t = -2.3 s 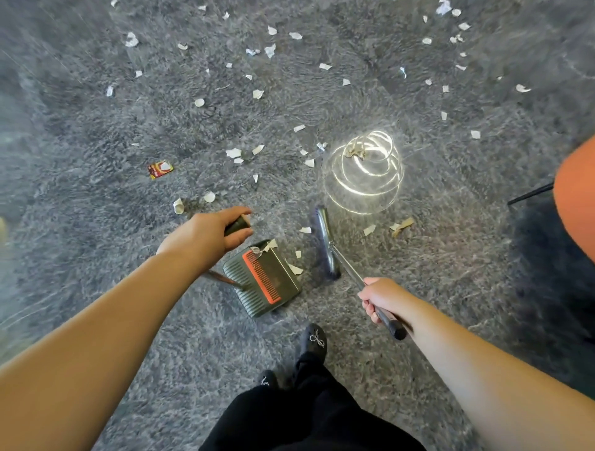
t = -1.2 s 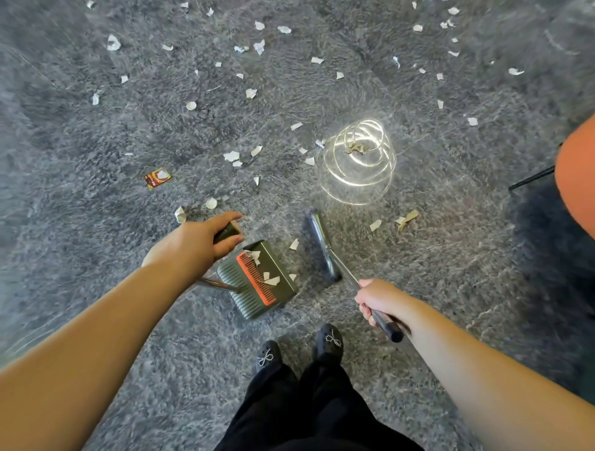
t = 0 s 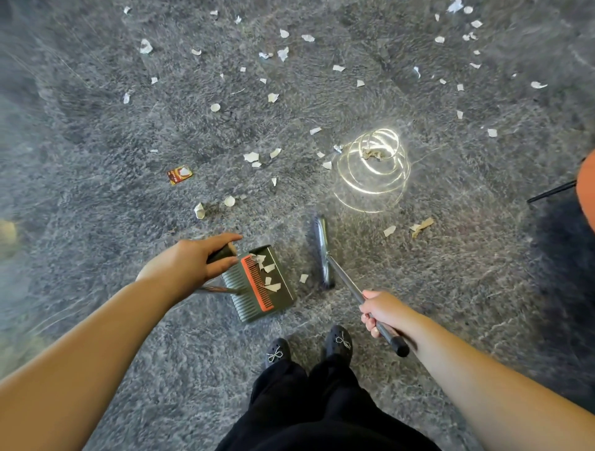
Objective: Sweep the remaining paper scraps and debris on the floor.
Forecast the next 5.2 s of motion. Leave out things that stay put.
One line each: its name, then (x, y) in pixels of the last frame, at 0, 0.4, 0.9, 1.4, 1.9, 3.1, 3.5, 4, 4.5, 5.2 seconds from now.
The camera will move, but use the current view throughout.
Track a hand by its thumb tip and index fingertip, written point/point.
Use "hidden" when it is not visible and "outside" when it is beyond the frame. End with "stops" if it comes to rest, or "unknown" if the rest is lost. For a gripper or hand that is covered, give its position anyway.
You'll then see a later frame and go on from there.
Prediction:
gray long-handled broom: (338, 269) (294, 281) (306, 267) (258, 227) (220, 159) (133, 155) (138, 125) (126, 105) (104, 111) (76, 111)
green dustpan with orange comb: (257, 284) (244, 284) (236, 288) (159, 246) (124, 180) (61, 124) (63, 119) (19, 100) outside outside
round white paper scrap: (229, 201) (229, 201) (229, 201) (229, 201) (229, 201) (186, 213) (179, 203) (144, 190) (139, 182) (124, 184)
left hand: (234, 258)/(241, 233) (232, 258)/(238, 233) (194, 258)/(196, 234) (103, 228)/(98, 211) (63, 143)/(60, 133) (46, 83)/(56, 72) (21, 91)/(28, 79) outside outside outside
right hand: (364, 311)/(356, 294) (326, 323)/(323, 302) (330, 313)/(329, 294) (283, 265)/(285, 247) (245, 184)/(249, 174) (147, 179)/(160, 172) (149, 147)/(163, 144) (138, 124)/(152, 124) (110, 128)/(122, 130) (79, 130)/(98, 128)

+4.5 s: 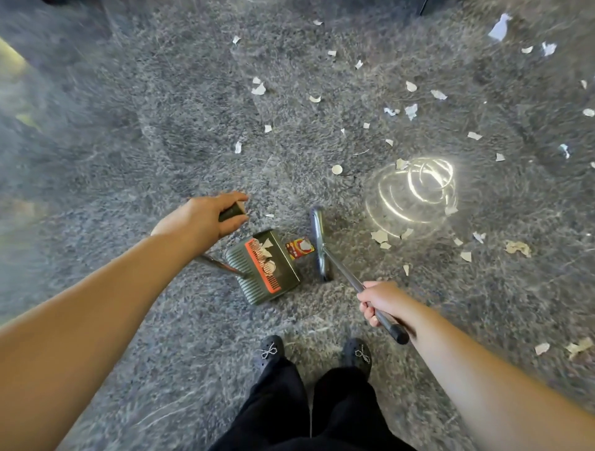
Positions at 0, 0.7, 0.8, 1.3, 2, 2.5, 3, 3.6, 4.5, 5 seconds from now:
gray long-handled broom: (337, 261) (306, 263) (313, 258) (294, 251) (291, 238) (301, 208) (249, 183) (238, 152) (242, 150) (243, 159)
green dustpan with orange comb: (260, 268) (220, 264) (220, 261) (224, 250) (224, 250) (212, 203) (181, 160) (155, 148) (171, 131) (171, 125)
red and yellow snack wrapper: (299, 247) (295, 248) (298, 248) (282, 251) (257, 258) (245, 226) (243, 215) (232, 217) hidden hidden
round white paper scrap: (270, 267) (253, 268) (252, 268) (252, 266) hidden hidden hidden hidden hidden hidden
left hand: (247, 215)/(248, 194) (206, 208)/(211, 189) (210, 210)/(214, 190) (199, 212)/(203, 191) (187, 211)/(193, 192) (179, 166)/(178, 149) (166, 122)/(172, 107) (144, 114)/(151, 99) (146, 101)/(157, 95) (142, 95)/(153, 89)
right hand: (361, 300)/(356, 288) (331, 309)/(332, 288) (335, 301)/(336, 284) (313, 284)/(312, 273) (319, 275)/(319, 258) (328, 237)/(329, 224) (266, 202)/(272, 195) (257, 181)/(263, 173) (262, 185)/(267, 174) (262, 192)/(265, 183)

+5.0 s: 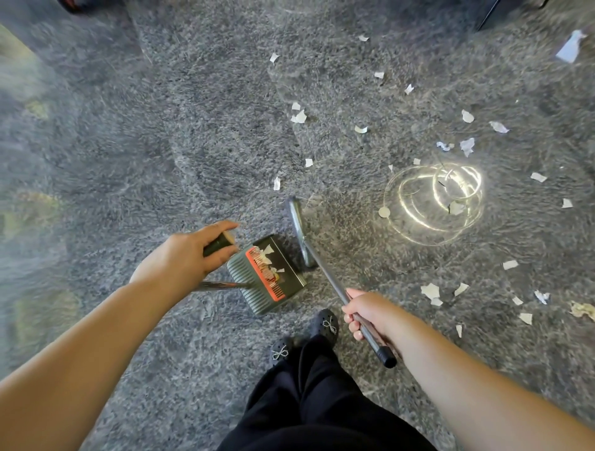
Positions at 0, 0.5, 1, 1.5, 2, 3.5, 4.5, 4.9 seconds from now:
gray long-handled broom: (318, 260) (314, 254) (327, 180) (321, 135) (342, 89) (351, 34) (317, 11) (300, 8)
green dustpan with orange comb: (264, 274) (263, 262) (227, 179) (215, 133) (253, 66) outside outside outside
left hand: (235, 246)/(238, 220) (215, 228)/(213, 205) (181, 139)/(179, 118) (185, 77)/(186, 65) (236, 5)/outside outside outside outside
right hand: (346, 312)/(342, 288) (341, 307)/(342, 294) (348, 225)/(344, 218) (334, 177)/(329, 174) (356, 119)/(359, 118) (349, 58)/(347, 60) (321, 29)/(324, 34) (311, 24)/(315, 30)

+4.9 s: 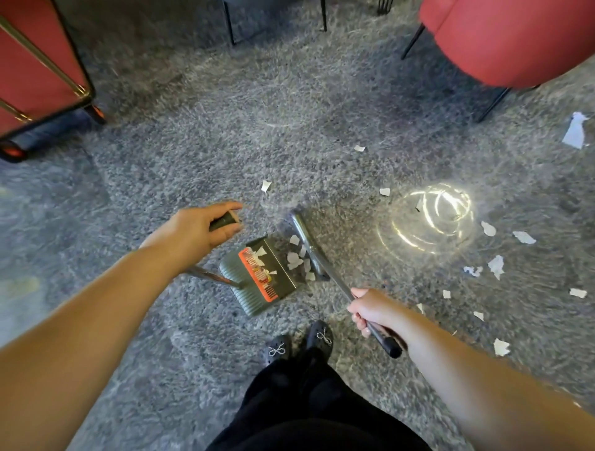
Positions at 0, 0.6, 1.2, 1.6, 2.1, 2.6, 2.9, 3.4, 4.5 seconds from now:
gray long-handled broom: (326, 266) (303, 258) (286, 258) (281, 268) (293, 232) (275, 257) (287, 254) (309, 232) (275, 118)
green dustpan with orange comb: (257, 276) (246, 272) (234, 268) (230, 276) (225, 273) (226, 273) (226, 277) (237, 271) (189, 120)
left hand: (241, 226)/(247, 205) (228, 224)/(233, 201) (210, 231)/(215, 207) (210, 237)/(215, 212) (206, 241)/(213, 215) (208, 244)/(215, 216) (210, 245)/(214, 216) (189, 242)/(187, 219) (165, 70)/(170, 59)
right hand: (351, 310)/(349, 290) (338, 306)/(329, 287) (317, 296)/(312, 276) (319, 313)/(315, 290) (319, 271)/(317, 249) (316, 290)/(311, 268) (328, 296)/(322, 275) (339, 273)/(331, 254) (293, 153)/(290, 151)

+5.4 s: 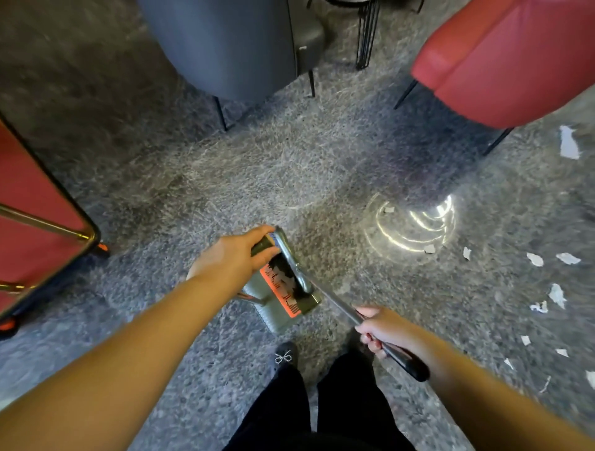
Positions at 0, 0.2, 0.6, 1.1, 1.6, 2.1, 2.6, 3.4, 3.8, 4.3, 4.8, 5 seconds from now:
gray long-handled broom: (323, 290) (324, 283) (380, 251) (477, 201) (499, 170) (450, 158) (462, 155) (588, 228) (592, 233) (533, 201) (575, 213) (584, 220)
green dustpan with orange comb: (278, 294) (275, 293) (319, 251) (421, 178) (441, 137) (433, 117) (436, 123) (532, 148) (561, 153) (558, 150) (556, 162) (562, 167)
left hand: (276, 246)/(274, 224) (272, 247)/(271, 226) (311, 213)/(312, 193) (415, 137)/(418, 122) (454, 91)/(453, 81) (446, 74)/(446, 66) (448, 89)/(454, 83) (569, 126)/(578, 121) (591, 129)/outside (586, 125)/(590, 120) (567, 126)/(571, 121) (582, 134)/(586, 128)
right hand: (358, 328)/(346, 315) (368, 333)/(355, 324) (400, 311)/(401, 305) (490, 250)/(488, 239) (512, 206)/(505, 199) (461, 192)/(452, 184) (478, 196)/(472, 188) (582, 261)/(582, 260) (589, 264)/(577, 259) (544, 236)/(529, 229) (585, 249)/(578, 248) (584, 254)/(570, 248)

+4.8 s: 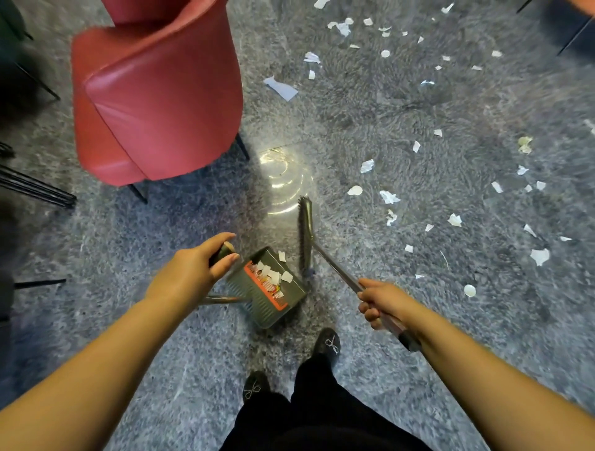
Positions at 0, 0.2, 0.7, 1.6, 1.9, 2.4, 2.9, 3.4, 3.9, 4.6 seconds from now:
gray long-handled broom: (327, 259) (338, 254) (308, 263) (356, 244) (394, 223) (476, 237) (571, 284) (538, 257) (512, 187) (530, 180)
green dustpan with orange comb: (264, 287) (273, 284) (267, 284) (304, 247) (340, 204) (415, 196) (479, 191) (498, 183) (486, 153) (501, 103)
left hand: (234, 255)/(233, 234) (251, 247)/(249, 225) (235, 258)/(233, 235) (266, 226)/(265, 204) (305, 184)/(307, 163) (384, 162)/(390, 149) (459, 162)/(461, 150) (464, 152)/(470, 139) (443, 125)/(448, 111) (452, 74)/(462, 55)
right hand: (362, 298)/(358, 280) (366, 295)/(355, 285) (338, 288)/(323, 288) (389, 288)/(383, 270) (417, 274)/(410, 255) (469, 285)/(466, 267) (561, 312)/(550, 309) (535, 285)/(524, 280) (507, 212)/(507, 204) (521, 202)/(520, 196)

